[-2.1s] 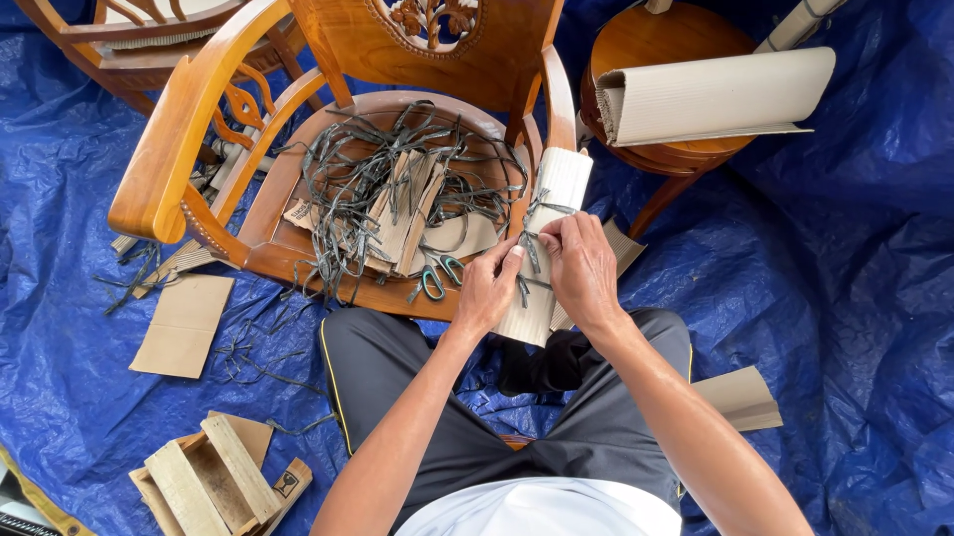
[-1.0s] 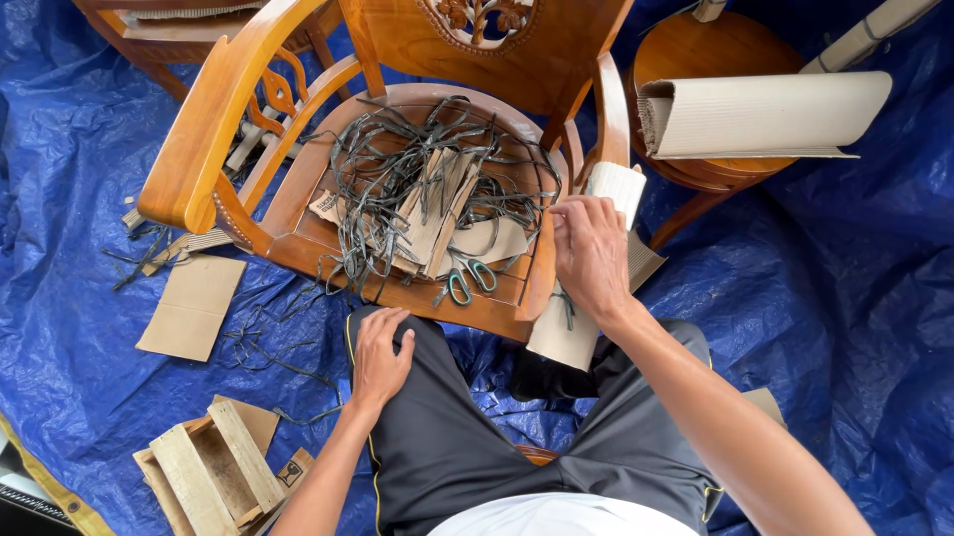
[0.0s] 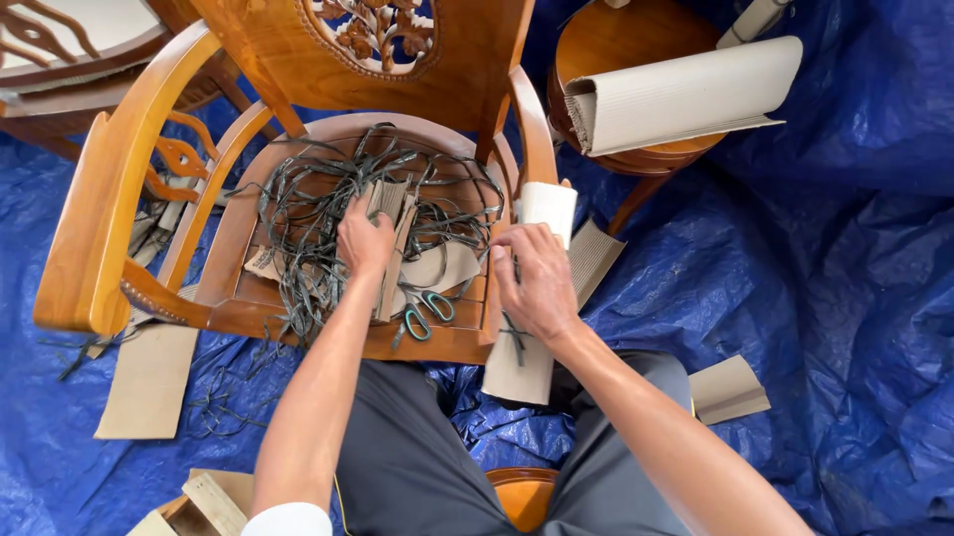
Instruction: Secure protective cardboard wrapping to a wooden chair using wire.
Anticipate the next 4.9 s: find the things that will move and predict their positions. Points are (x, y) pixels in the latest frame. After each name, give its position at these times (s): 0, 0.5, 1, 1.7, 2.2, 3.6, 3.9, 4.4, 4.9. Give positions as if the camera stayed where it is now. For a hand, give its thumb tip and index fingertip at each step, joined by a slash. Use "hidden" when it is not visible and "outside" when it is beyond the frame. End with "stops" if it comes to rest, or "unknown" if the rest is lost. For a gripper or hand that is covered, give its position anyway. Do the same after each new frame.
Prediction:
dark grey tying strip: hidden hidden (514, 201) (613, 172) (505, 227) (556, 222) (532, 191) (529, 192) (522, 196)
left hand: (378, 217)/(363, 197) (355, 208)/(341, 193) (514, 245)/(515, 239) (501, 234)/(499, 221) (522, 259)/(520, 232) (499, 202)/(483, 196) (510, 167)/(497, 162) (544, 167)/(539, 163) (500, 191)/(521, 183)
right hand: (499, 249)/(500, 247) (494, 238)/(497, 238) (524, 222)/(522, 220) (634, 196)/(623, 199) (544, 248)/(538, 245) (604, 230)/(587, 216) (568, 209)/(563, 208) (529, 200)/(525, 198) (524, 194)/(519, 214)

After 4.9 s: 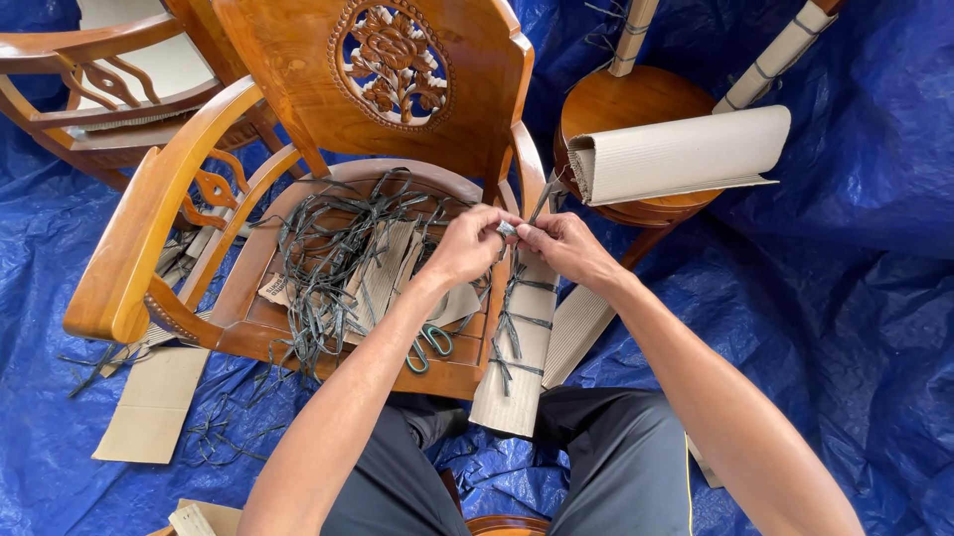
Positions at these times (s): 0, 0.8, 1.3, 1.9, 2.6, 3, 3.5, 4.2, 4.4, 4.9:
dark grey tying strip: (517, 229) (522, 236) (531, 246) (506, 244) (517, 245) stops
left hand: (497, 224)/(517, 218) (518, 226)/(515, 255) (505, 232)/(514, 248) (497, 241)/(493, 248) (512, 249)/(501, 253) (513, 252)/(512, 244) stops
right hand: (519, 227)/(515, 246) (545, 260)/(528, 240) (550, 258)/(554, 251) (509, 234)/(518, 229) (516, 239)/(516, 250) (516, 250)/(519, 257) (522, 253)/(523, 239) (522, 248)/(525, 245) stops

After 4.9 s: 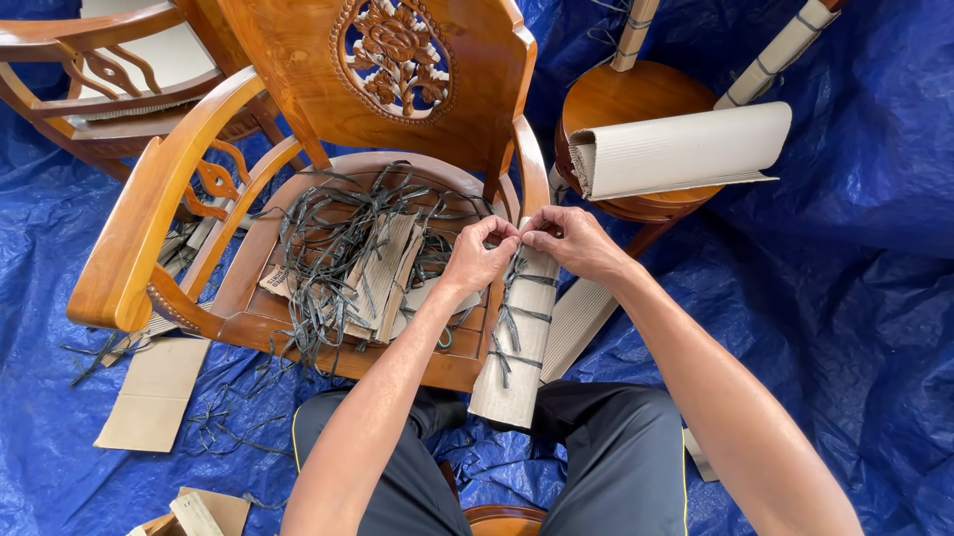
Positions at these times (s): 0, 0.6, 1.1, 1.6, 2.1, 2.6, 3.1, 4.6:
left hand: (517, 239)/(516, 239) (520, 238)/(513, 241) (519, 234)/(525, 226) (519, 235)/(514, 236) (501, 228)/(500, 229) (360, 378)/(361, 370) (395, 335)/(391, 319) (444, 271)/(441, 252)
right hand: (524, 237)/(527, 239) (523, 236)/(529, 228) (528, 235)/(537, 229) (538, 231)/(545, 226) (543, 237)/(555, 234) (597, 349)/(606, 332) (643, 413)/(657, 395) (649, 405)/(660, 394)

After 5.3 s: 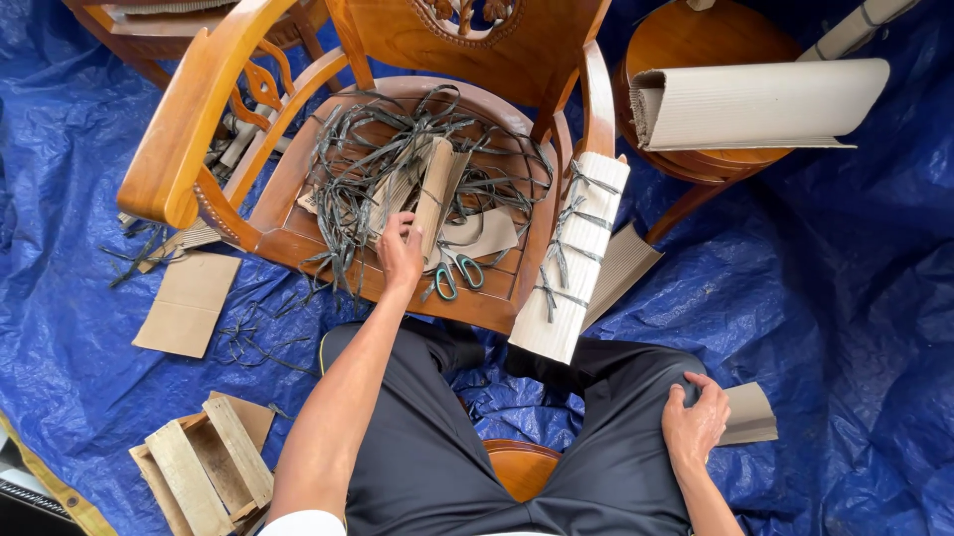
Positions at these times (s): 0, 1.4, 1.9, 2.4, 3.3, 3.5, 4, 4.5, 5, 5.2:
carved wooden armchair: (410, 112) (410, 112) (415, 128) (411, 119) (509, 139) (500, 145) (510, 133) (509, 127) (503, 137) (503, 136)
brown corrugated cardboard piece: (429, 198) (417, 208) (417, 208) (417, 208) (417, 208) (417, 208) (417, 208) (426, 186) (439, 211) (451, 188)
left hand: (420, 228)/(411, 218) (271, 235)/(257, 251) (393, 298)/(403, 312) (369, 306)/(386, 309) (331, 236)/(357, 234) (327, 229)/(354, 229) (352, 213)/(332, 215) (412, 217)/(407, 210) (412, 203)/(410, 206) (410, 177)/(413, 180)
right hand: (675, 386)/(689, 375) (668, 91)/(689, 71) unknown

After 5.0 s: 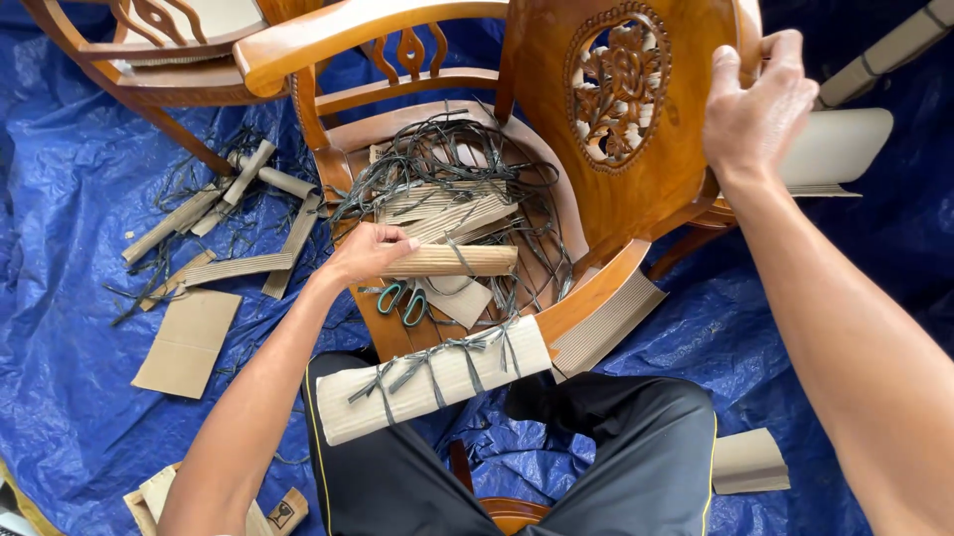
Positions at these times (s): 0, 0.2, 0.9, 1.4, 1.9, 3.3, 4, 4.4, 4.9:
carved wooden armchair: (507, 186) (507, 184) (485, 175) stops
brown corrugated cardboard piece: (444, 259) (457, 239) (555, 262) (583, 300) (594, 295) (594, 285) (584, 279) (578, 276) (601, 248)
left hand: (417, 247)/(415, 249) (417, 224)/(419, 226) (492, 249)/(505, 254) (548, 287)/(538, 263) (574, 326)/(552, 285) (569, 319)/(554, 289) (570, 297)/(563, 280) (574, 302)/(564, 285) (564, 309)/(563, 295)
right hand: (730, 51)/(753, 61) (730, 51)/(754, 61) (672, 235)/(716, 197) (626, 267)/(631, 257) (632, 263)/(637, 252) (600, 232)/(597, 238) (624, 224)/(611, 235) (599, 243)/(639, 239) (494, 257)/(487, 260)

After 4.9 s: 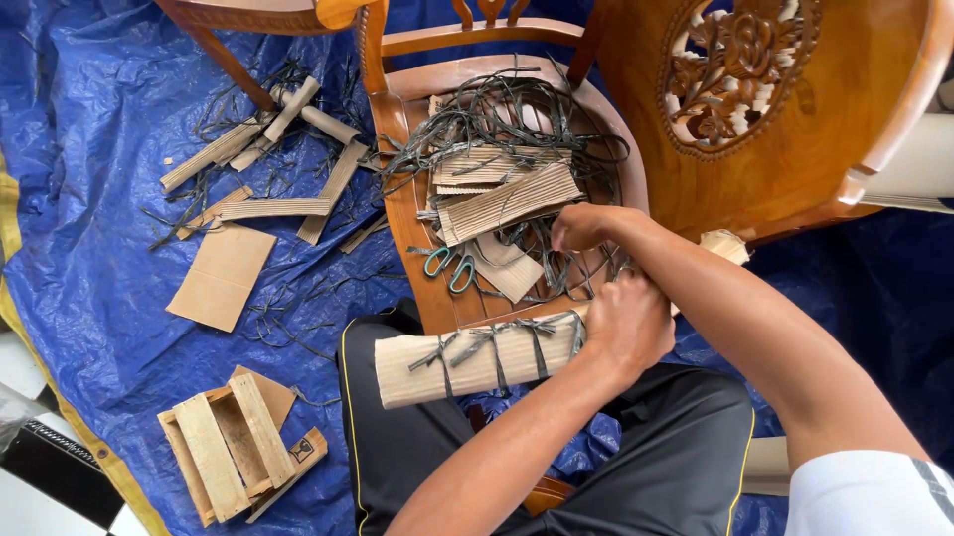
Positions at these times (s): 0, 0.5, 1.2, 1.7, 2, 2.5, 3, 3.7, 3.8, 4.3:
brown corrugated cardboard piece: (715, 253) (719, 253) (719, 256) (700, 290) (699, 282) (692, 280) (691, 280) (687, 282) (684, 281) (683, 275)
dark grey tying strip: hidden (567, 266) (560, 237) (687, 187) (877, 351) (684, 325) (662, 356) (641, 376) (634, 379) (669, 390)
left hand: (651, 311)/(651, 296) (655, 315)/(653, 301) (665, 321)/(653, 299) (678, 323)/(663, 286) (671, 322)/(657, 287) (676, 315)/(658, 287) (678, 316)/(657, 290) (705, 314)/(659, 278) (705, 312)/(666, 267) (688, 309)/(675, 262)
right hand: (564, 244)/(554, 246) (560, 260)/(562, 261) (553, 222)/(553, 227) (738, 224)/(724, 213) (846, 341)/(816, 337) (702, 346)/(695, 347) (675, 298)/(656, 287) (693, 283)/(652, 268) (687, 286)/(650, 274) (687, 282)/(661, 301)

